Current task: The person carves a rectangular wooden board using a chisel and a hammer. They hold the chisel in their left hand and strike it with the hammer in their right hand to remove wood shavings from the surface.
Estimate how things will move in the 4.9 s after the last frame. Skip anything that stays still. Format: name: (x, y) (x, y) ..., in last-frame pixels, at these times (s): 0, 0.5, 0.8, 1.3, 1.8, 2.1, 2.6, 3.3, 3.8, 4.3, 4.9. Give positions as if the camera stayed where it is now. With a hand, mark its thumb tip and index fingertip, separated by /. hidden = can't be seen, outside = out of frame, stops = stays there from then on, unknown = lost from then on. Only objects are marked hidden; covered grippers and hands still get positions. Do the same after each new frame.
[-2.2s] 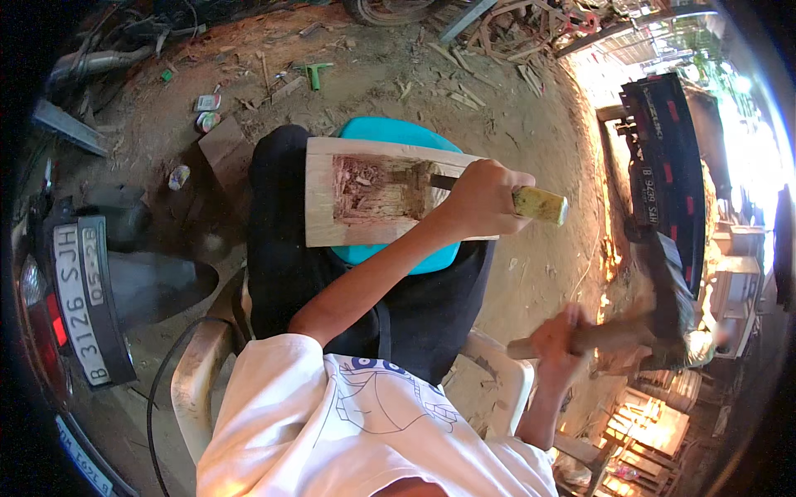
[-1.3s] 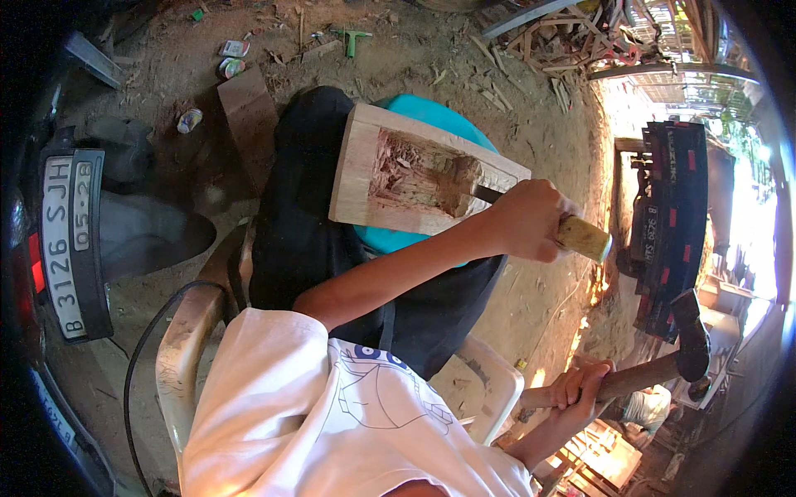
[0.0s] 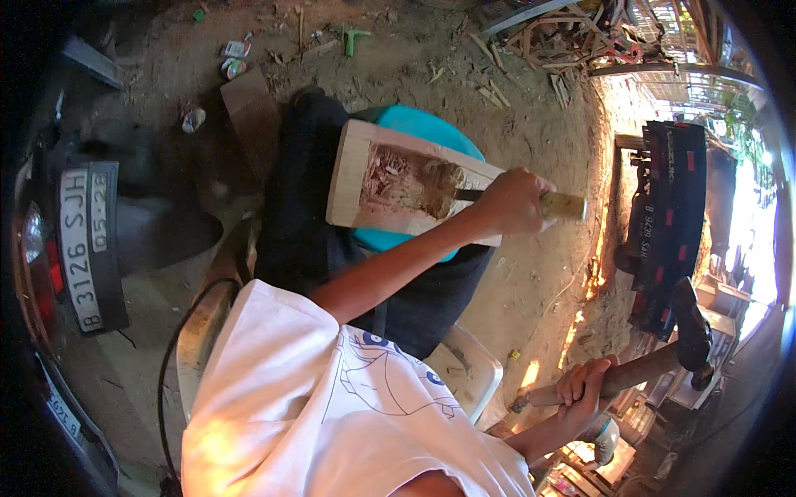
chisel with yellow handle: (537, 204) (528, 251) (527, 259) (522, 242) (527, 215) (524, 222) (524, 230) (525, 228) (522, 232) (497, 226) (508, 213)
ball-peen hammer with wooden handle: (634, 372) (614, 357) (604, 360) (576, 367) (598, 370) (603, 367) (558, 319) (602, 388) (564, 339) (531, 304) (553, 316)
left hand: (549, 220)/(545, 208) (544, 273)/(546, 247) (556, 266)/(535, 259) (549, 248)/(532, 243) (551, 227)/(544, 215) (546, 237)/(537, 228) (542, 240)/(536, 232) (547, 238)/(538, 230) (540, 240)/(535, 231) (533, 240)/(526, 231) (527, 224)/(516, 219)
right hand: (607, 362)/(594, 375) (596, 358)/(578, 373) (584, 362)/(565, 373) (549, 359)/(533, 373) (579, 390)/(550, 382) (601, 388)/(559, 380) (530, 331)/(527, 339) (555, 363)/(555, 358) (516, 339)/(519, 346) (496, 330)/(503, 340) (519, 326)/(520, 345)

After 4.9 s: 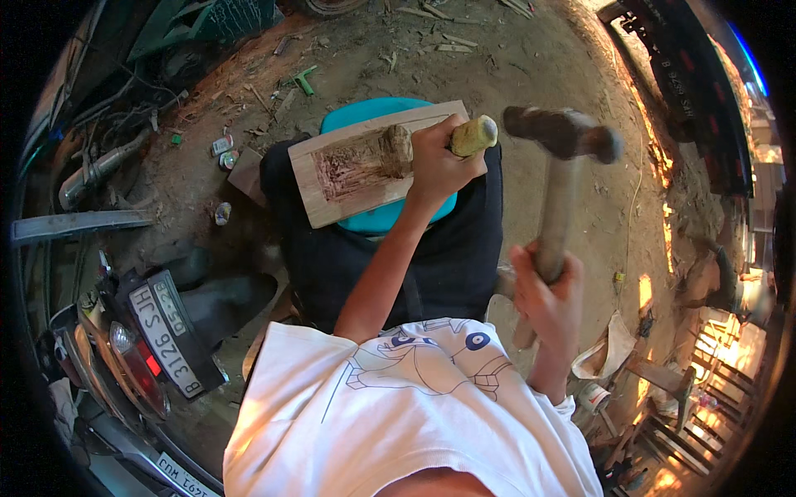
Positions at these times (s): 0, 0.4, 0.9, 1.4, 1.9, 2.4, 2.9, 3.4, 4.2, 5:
chisel with yellow handle: (458, 142) (464, 145) (476, 146) (472, 143) (480, 148) (480, 144) (475, 146) (471, 145) (301, 141) (359, 105)
ball-peen hammer with wooden handle: (556, 217) (584, 222) (593, 232) (626, 241) (576, 222) (635, 256) (583, 221) (625, 258) (522, 231) (504, 242)
left hand: (485, 140)/(468, 142) (489, 142)/(474, 143) (497, 144)/(482, 143) (495, 146)/(479, 141) (503, 147)/(484, 146) (500, 142)/(483, 141) (494, 150)/(480, 142) (492, 148)/(477, 145) (315, 110)/(309, 124) (383, 96)/(372, 92)
right hand: (521, 245)/(533, 266) (539, 251)/(543, 276) (525, 238)/(532, 255) (564, 248)/(570, 250) (531, 243)/(538, 258) (577, 260)/(580, 261) (543, 249)/(554, 262) (548, 255)/(555, 274) (496, 246)/(504, 258) (479, 249)/(485, 259)

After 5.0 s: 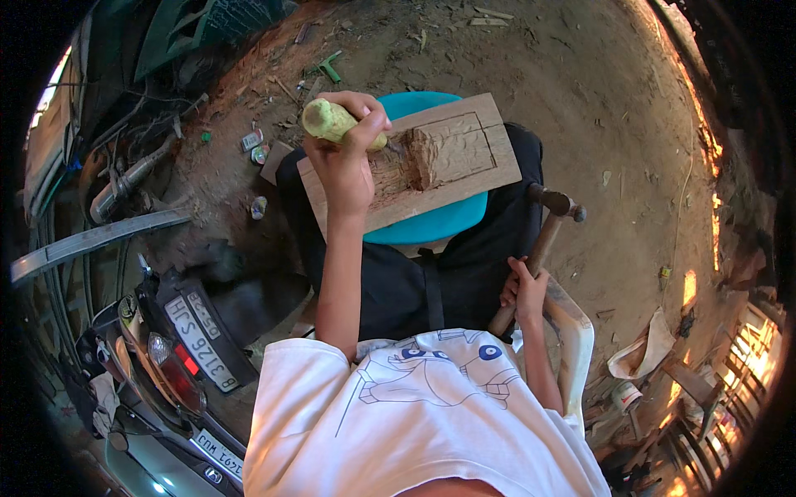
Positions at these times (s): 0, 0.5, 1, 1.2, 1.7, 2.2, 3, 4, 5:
chisel with yellow handle: (348, 129) (335, 132) (314, 137) (297, 142) (283, 182) (261, 203) (299, 201) (351, 166) (334, 168)
left hand: (376, 115)/(362, 110) (371, 109)/(349, 123) (343, 110)/(333, 119) (312, 116)/(314, 127) (262, 147)/(279, 169) (215, 180)/(242, 196) (283, 167)/(297, 186) (373, 141)/(375, 145) (329, 122)/(339, 153)

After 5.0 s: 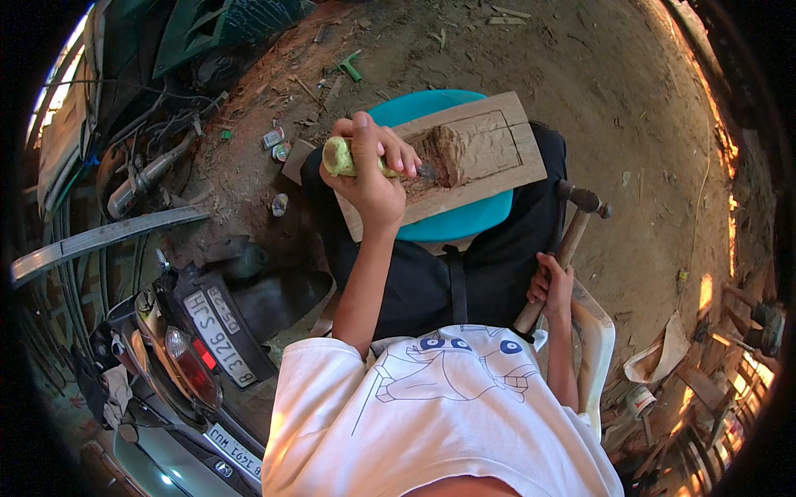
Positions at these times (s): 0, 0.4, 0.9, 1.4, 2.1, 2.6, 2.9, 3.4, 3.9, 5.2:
chisel with yellow handle: (367, 162) (377, 159) (378, 179) (381, 175) (365, 174) (375, 170) (376, 173) (447, 152) (464, 149) (480, 144)
ball-peen hammer with wooden handle: (566, 248) (566, 249) (567, 247) (567, 248) (566, 248) (566, 248) (567, 248) (627, 285) (646, 282) (639, 266)
left hand: (363, 115)/(372, 147) (372, 112)/(381, 147) (371, 136)/(378, 167) (375, 130)/(381, 163) (354, 131)/(363, 161) (367, 129)/(377, 159) (380, 133)/(383, 159) (467, 128)/(456, 155) (495, 132)/(474, 143) (509, 137)/(487, 138)
right hand: (543, 253)/(548, 271) (542, 252)/(549, 271) (543, 253)/(550, 272) (542, 253)/(549, 271) (542, 254)/(549, 271) (543, 253)/(549, 272) (542, 256)/(548, 270) (529, 299)/(539, 321) (557, 287)/(568, 301) (573, 269)/(585, 282)

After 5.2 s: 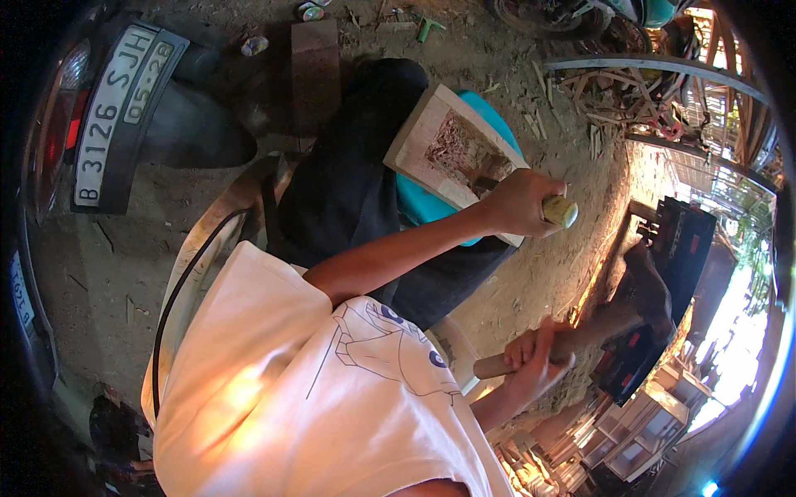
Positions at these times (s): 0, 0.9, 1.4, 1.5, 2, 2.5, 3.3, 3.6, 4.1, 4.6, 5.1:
chisel with yellow handle: (540, 204) (540, 206) (538, 209) (538, 208) (535, 210) (539, 210) (534, 217) (534, 218) (537, 212) (530, 210) (470, 95)
ball-peen hammer with wooden handle: (591, 332) (566, 304) (591, 361) (573, 344) (577, 330) (560, 323) (549, 307) (551, 307) (579, 358) (555, 318) (517, 287)
left hand: (561, 220)/(548, 206) (564, 222)/(551, 207) (560, 229)/(546, 211) (560, 228)/(545, 210) (554, 231)/(544, 213) (559, 227)/(549, 210) (538, 238)/(545, 220) (540, 236)/(549, 219) (551, 233)/(545, 217) (544, 228)/(541, 215) (501, 88)/(492, 92)
right hand: (547, 313)/(547, 325) (528, 307)/(528, 308) (554, 336)/(554, 339) (533, 310)/(533, 317) (540, 309)/(541, 320) (524, 299)/(526, 308) (512, 304)/(512, 318) (513, 306)/(514, 319) (539, 322)/(534, 334) (515, 308)/(517, 324) (492, 279)/(486, 292)

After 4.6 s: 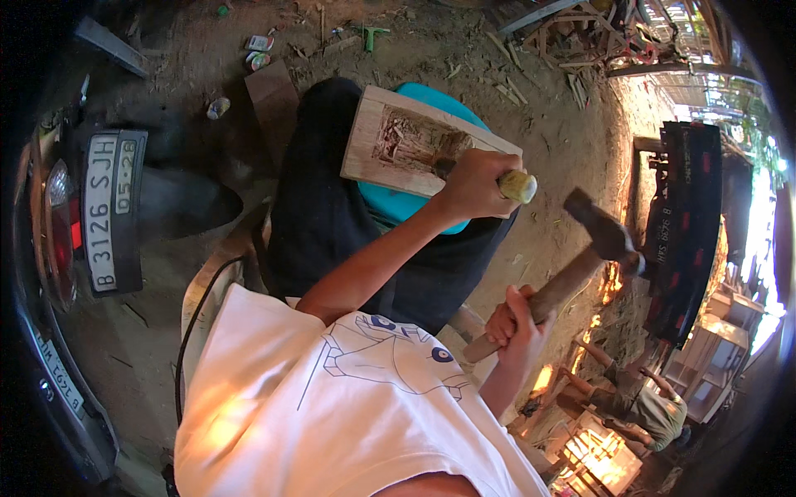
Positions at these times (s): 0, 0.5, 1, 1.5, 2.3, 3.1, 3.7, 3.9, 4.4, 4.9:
chisel with yellow handle: (500, 181) (385, 93) (411, 105) (435, 101) (442, 108) (441, 101) (448, 89) (445, 82) (470, 103) (469, 104)
ball-peen hammer with wooden handle: (560, 287) (522, 264) (494, 266) (491, 269) (492, 268) (492, 268) (603, 231) (618, 191) (659, 158) (658, 129)
left hand: (522, 195)/(513, 183) (415, 73)/(407, 81) (429, 73)/(414, 99) (463, 81)/(444, 101) (464, 89)/(451, 108) (465, 83)/(449, 98) (473, 78)/(463, 89) (470, 70)/(461, 82) (495, 86)/(481, 108) (491, 89)/(481, 106)
right hand: (513, 287)/(519, 303) (492, 262)/(491, 277) (474, 261)/(474, 277) (474, 261)/(471, 274) (473, 263)/(470, 271) (475, 261)/(473, 274) (557, 238)/(548, 256) (568, 222)/(569, 248) (591, 191)/(600, 216) (578, 181)/(599, 188)

